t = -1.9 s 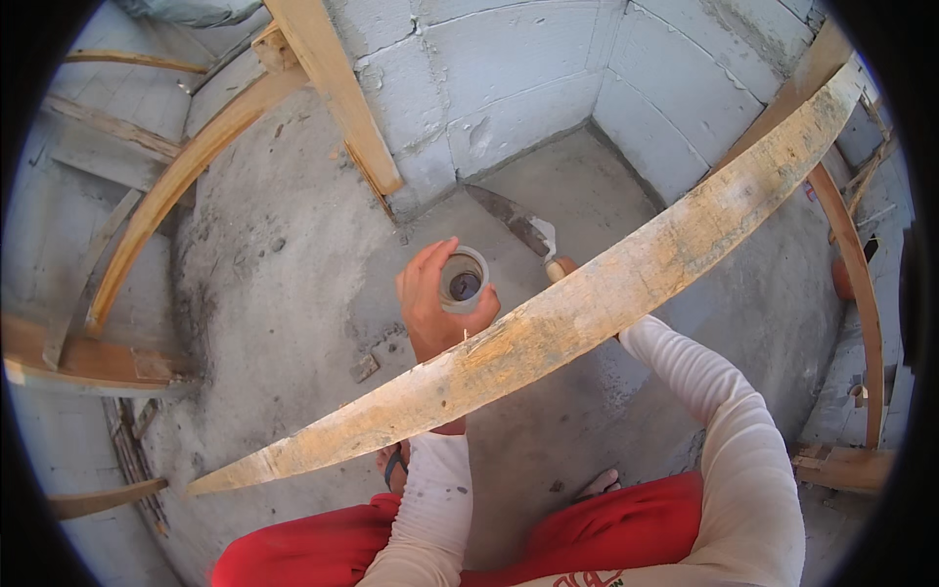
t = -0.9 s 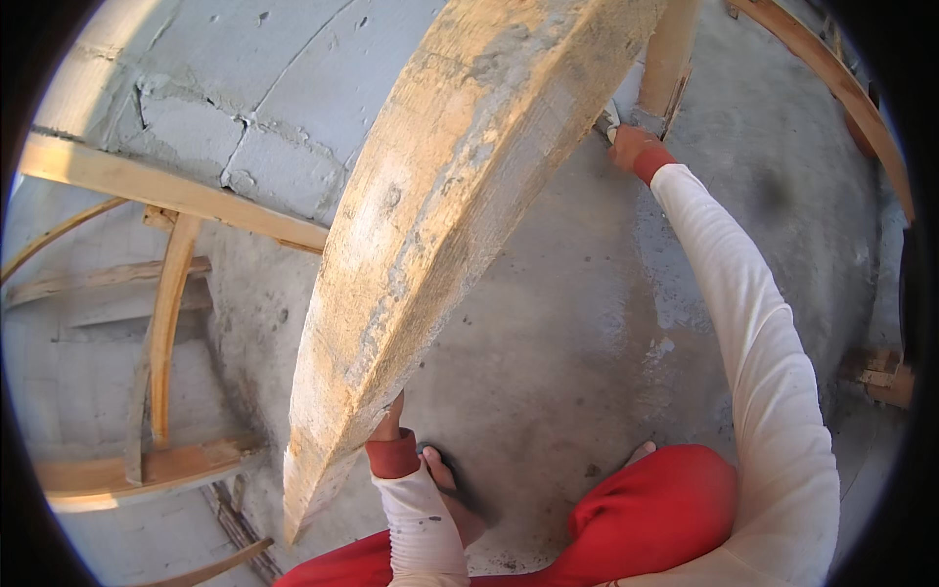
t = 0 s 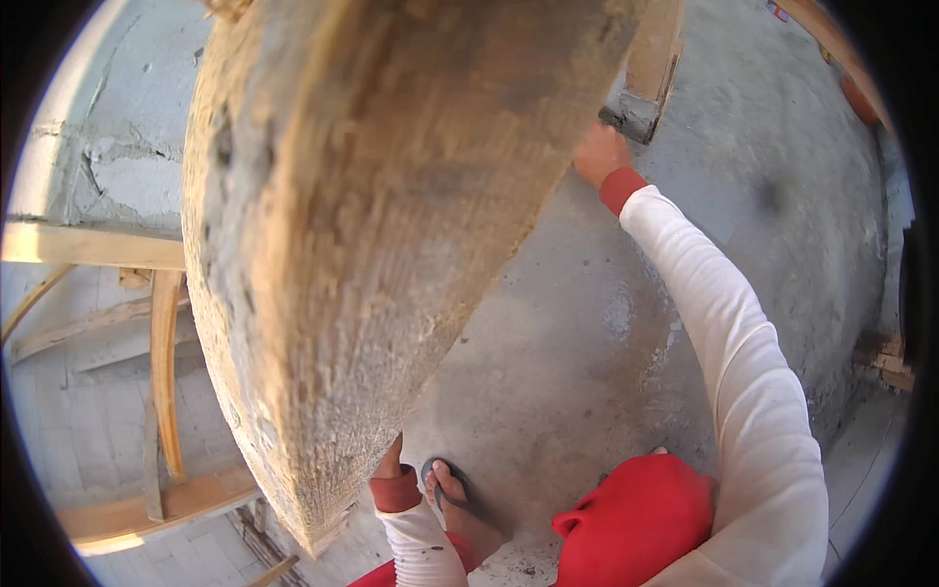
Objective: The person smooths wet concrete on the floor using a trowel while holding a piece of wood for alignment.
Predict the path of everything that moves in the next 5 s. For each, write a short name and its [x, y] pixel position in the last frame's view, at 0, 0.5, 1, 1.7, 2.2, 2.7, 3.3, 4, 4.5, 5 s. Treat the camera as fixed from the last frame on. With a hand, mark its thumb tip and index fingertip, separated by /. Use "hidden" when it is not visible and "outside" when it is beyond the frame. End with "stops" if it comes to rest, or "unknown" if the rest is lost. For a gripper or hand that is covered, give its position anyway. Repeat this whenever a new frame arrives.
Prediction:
pointed steel trowel with wooden handle: hidden hidden [530, 179] [632, 161] [647, 184] [699, 222] [754, 217] [720, 224] [588, 183] [463, 365]
left hand: [391, 384]/[357, 357] [379, 381]/[331, 371] [401, 376]/[357, 357] [408, 372]/[360, 348] [401, 355]/[350, 335] [407, 340]/[359, 308] [412, 329]/[363, 291] [427, 344]/[378, 309] [423, 357]/[368, 323] [341, 370]/[316, 353]
right hand: [576, 133]/[583, 119] [576, 132]/[578, 125] [551, 241]/[554, 217] [664, 237]/[668, 213] [673, 268]/[681, 244] [694, 308]/[707, 289] [745, 276]/[743, 283] [708, 290]/[720, 274] [618, 253]/[623, 226] [510, 399]/[502, 375]

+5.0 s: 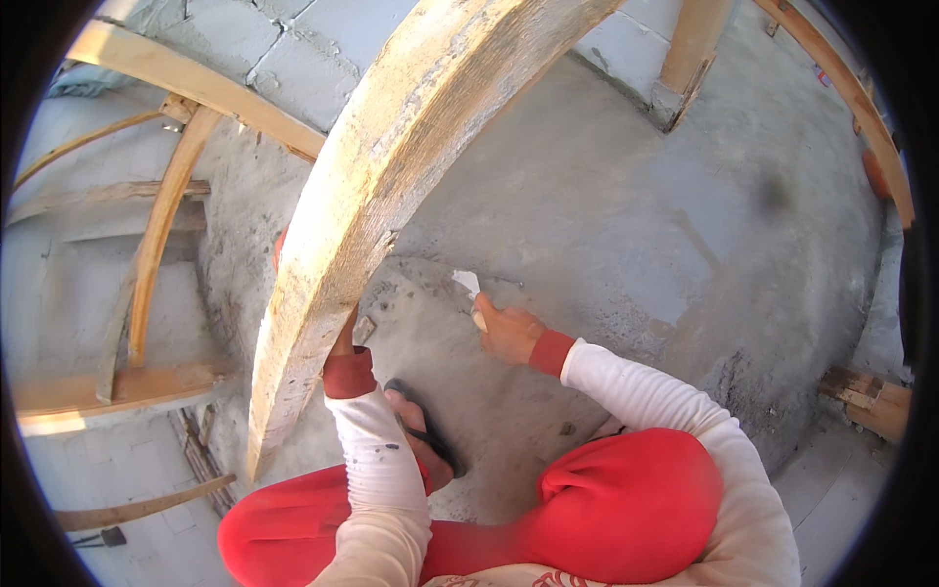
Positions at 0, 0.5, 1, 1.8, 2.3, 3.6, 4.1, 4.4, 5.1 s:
pointed steel trowel with wooden handle: [458, 282] [494, 180] [548, 119] [544, 181] [624, 198] [709, 250] [612, 300] [748, 285] [714, 270]
clear plastic cup: hidden hidden hidden hidden [398, 209] [399, 185] [402, 178] [459, 161] [477, 155]
left hand: [351, 241]/[327, 226] [329, 244]/[307, 229] [352, 253]/[332, 236] [379, 226]/[353, 206] [400, 188]/[366, 166] [424, 184]/[382, 151] [430, 174]/[387, 140] [489, 162]/[445, 120] [509, 161]/[463, 114]
right hand: [495, 325]/[492, 301] [509, 227]/[512, 200] [536, 168]/[547, 144] [558, 246]/[564, 219] [602, 272]/[618, 249] [684, 313]/[696, 304] [625, 385]/[639, 361] [726, 351]/[741, 338] [689, 364]/[706, 343]

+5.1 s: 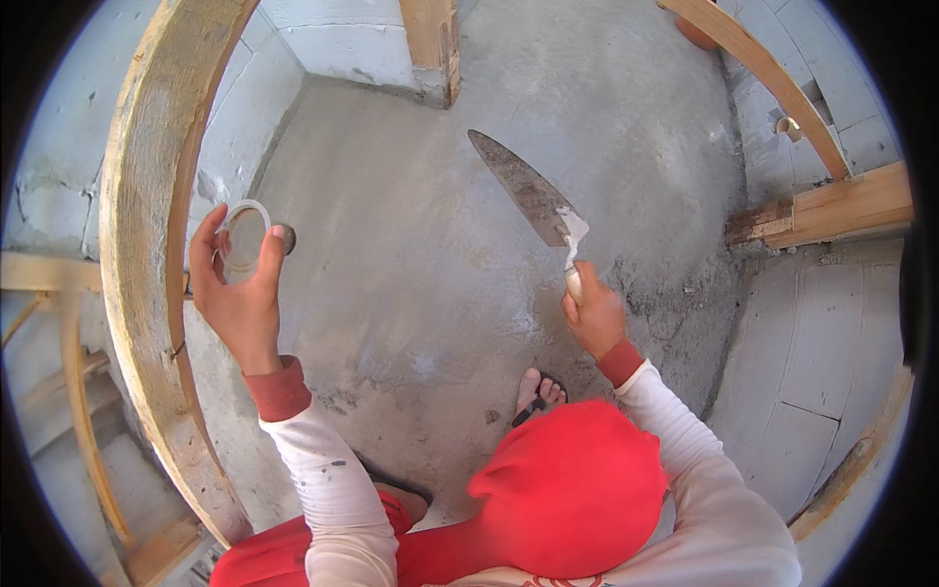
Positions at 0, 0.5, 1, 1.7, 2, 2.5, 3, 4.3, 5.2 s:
pointed steel trowel with wooden handle: [543, 205] [541, 234] [568, 254] [627, 311] [693, 442] outside outside hidden [753, 567]
clear plastic cup: [251, 238] [307, 226] [372, 227] [513, 327] hidden hidden hidden hidden hidden
left hand: [276, 229]/[228, 210] [316, 232]/[273, 200] [394, 246]/[345, 199] [573, 560]/outside unknown
right hand: [567, 299]/[572, 273] [567, 310]/[571, 286] [577, 333]/[589, 309] [609, 426]/[631, 398] [640, 567]/[663, 540] outside outside outside outside

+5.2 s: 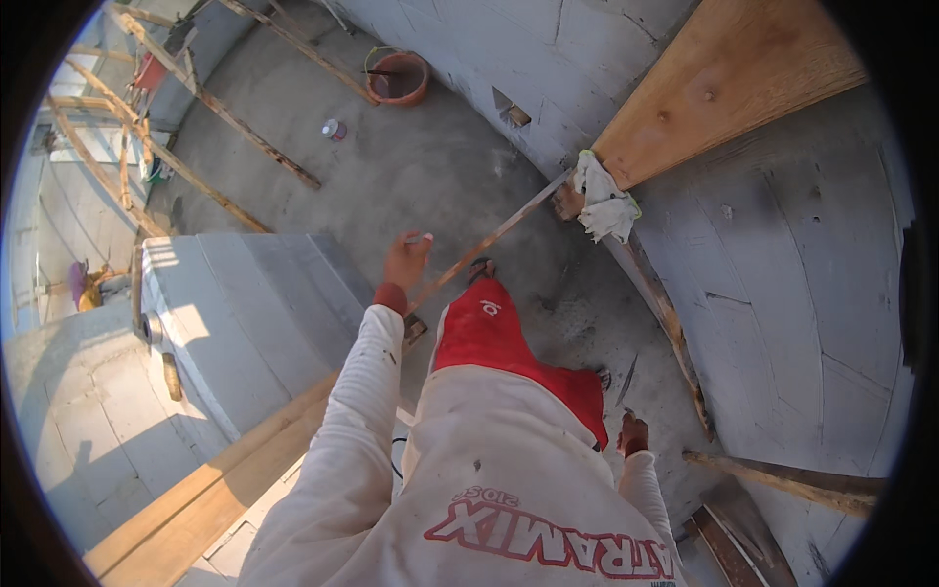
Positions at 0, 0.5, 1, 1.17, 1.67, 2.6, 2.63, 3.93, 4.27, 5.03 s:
pointed steel trowel with wooden handle: [628, 384] [580, 361] [556, 334] [549, 304] [531, 266] [523, 250] [523, 250] [537, 235] [526, 246] [529, 248]
left hand: [423, 241]/[413, 239] [429, 231]/[420, 226] [497, 197]/[493, 178] [482, 182]/[488, 152] [513, 189]/[508, 169] [507, 191]/[514, 167] [507, 192]/[515, 168] [518, 201]/[518, 190] stops
right hand: [623, 415]/[620, 423] [540, 405]/[553, 405] [513, 365]/[526, 371] [512, 340]/[524, 343] [517, 290]/[528, 291] [516, 269]/[528, 268] [516, 269]/[528, 268] [521, 269]/[532, 270] [513, 273]/[524, 271] [512, 272]/[523, 274]

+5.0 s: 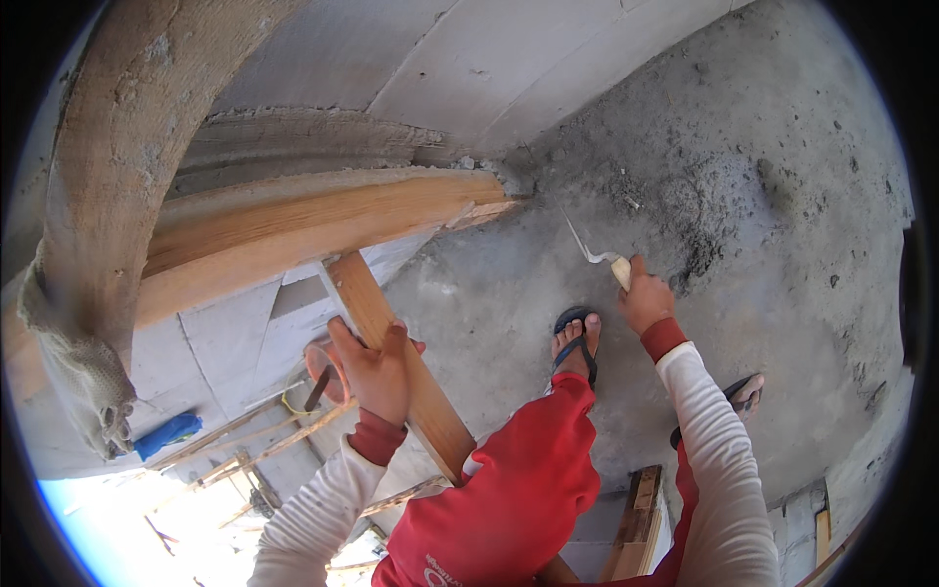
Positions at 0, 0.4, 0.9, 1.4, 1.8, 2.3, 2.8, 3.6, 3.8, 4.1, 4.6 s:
pointed steel trowel with wooden handle: [584, 248] [561, 240] [567, 249] [579, 251] [543, 299] [577, 263] [564, 233] [560, 266] [570, 260] [557, 281] [624, 236]
right hand: [624, 293]/[634, 270] [609, 299]/[620, 271] [607, 308]/[621, 285] [613, 294]/[628, 273] [602, 347]/[608, 322] [623, 296]/[642, 283] [604, 299]/[617, 294] [595, 324]/[613, 317] [602, 319]/[621, 311] [599, 312]/[616, 298] [654, 279]/[672, 283]

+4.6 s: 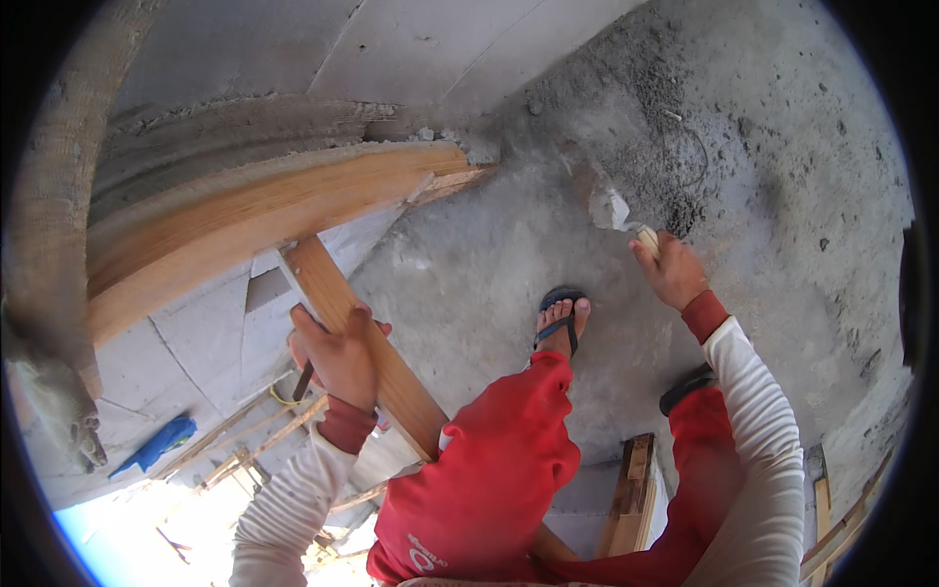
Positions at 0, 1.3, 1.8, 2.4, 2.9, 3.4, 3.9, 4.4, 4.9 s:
pointed steel trowel with wooden handle: [602, 198] [744, 102] [659, 140] [627, 218] [623, 234] [764, 205] [606, 267] [818, 148] [786, 234]
left hand: [358, 308]/[331, 303] [363, 305]/[334, 309] [365, 301]/[337, 302] [356, 306]/[331, 310] [357, 309]/[312, 290] [352, 302]/[322, 290] stops
right hand: [635, 242]/[654, 245] [755, 146]/[765, 182] [700, 186]/[720, 193] [673, 257]/[695, 256] [668, 287]/[685, 286] [792, 254]/[799, 275] [655, 299]/[677, 296] [822, 195]/[821, 234] [802, 295]/[808, 313]

